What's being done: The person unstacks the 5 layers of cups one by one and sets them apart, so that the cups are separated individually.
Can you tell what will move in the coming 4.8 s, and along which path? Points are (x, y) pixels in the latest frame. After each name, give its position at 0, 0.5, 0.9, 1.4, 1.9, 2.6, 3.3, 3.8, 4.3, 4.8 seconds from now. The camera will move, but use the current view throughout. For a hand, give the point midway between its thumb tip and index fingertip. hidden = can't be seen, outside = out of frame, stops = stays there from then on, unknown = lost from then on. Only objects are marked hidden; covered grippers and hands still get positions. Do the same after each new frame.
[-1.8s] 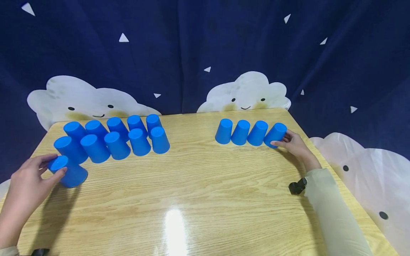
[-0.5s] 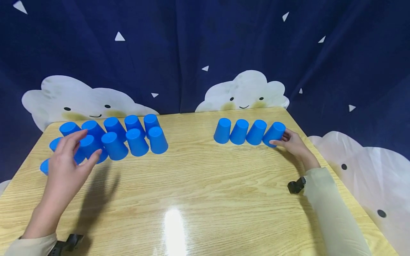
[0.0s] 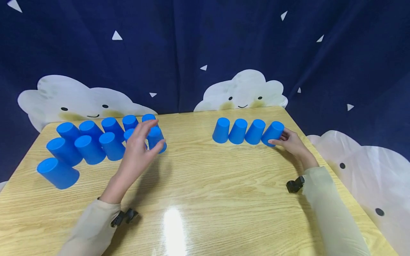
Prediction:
blue plastic cup: (221, 130) (221, 130) (221, 130) (222, 129) (218, 131) (203, 137) (167, 142) (132, 154) (97, 166) (88, 169)
left hand: (163, 130) (211, 125) (222, 120) (226, 121) (222, 121) (206, 127) (167, 134) (131, 146) (96, 157) (86, 161)

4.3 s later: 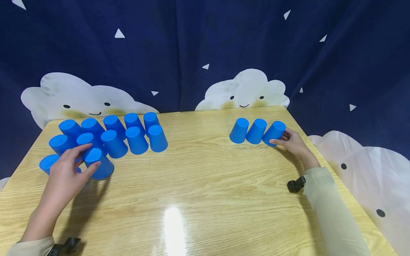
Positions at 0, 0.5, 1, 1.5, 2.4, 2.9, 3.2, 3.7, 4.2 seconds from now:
blue plastic cup: (99, 164) (90, 166) stops
left hand: (97, 154) (88, 158) (84, 157) (101, 147) (191, 133) (226, 127) (240, 122) stops

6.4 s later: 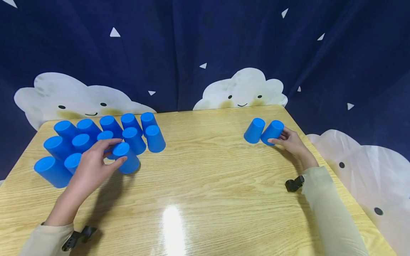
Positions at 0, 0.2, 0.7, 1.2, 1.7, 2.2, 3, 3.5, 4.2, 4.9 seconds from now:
blue plastic cup: (127, 159) (119, 160) (112, 164) stops
blue plastic cup: (254, 131) (254, 131) (254, 131) (254, 131) (254, 131) (254, 131) (254, 131) (255, 132) (251, 130) (222, 132)
left hand: (126, 150) (119, 152) (112, 156) (111, 155) (121, 145) (173, 137) (250, 121) (263, 121) (259, 120) (231, 124)

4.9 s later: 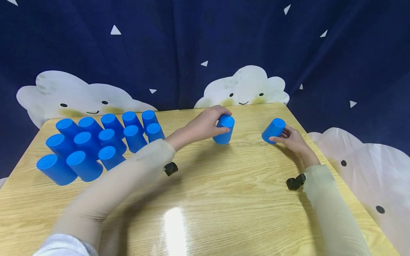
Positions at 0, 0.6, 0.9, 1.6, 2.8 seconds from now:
blue plastic cup: (224, 130) (177, 143) (155, 152) (138, 158) (138, 159)
blue plastic cup: (274, 131) (274, 131) (274, 131) (274, 131) (217, 133)
left hand: (232, 122) (184, 136) (161, 144) (141, 150) (140, 151)
right hand: (276, 131) (276, 131) (276, 131) (276, 131) (219, 132)

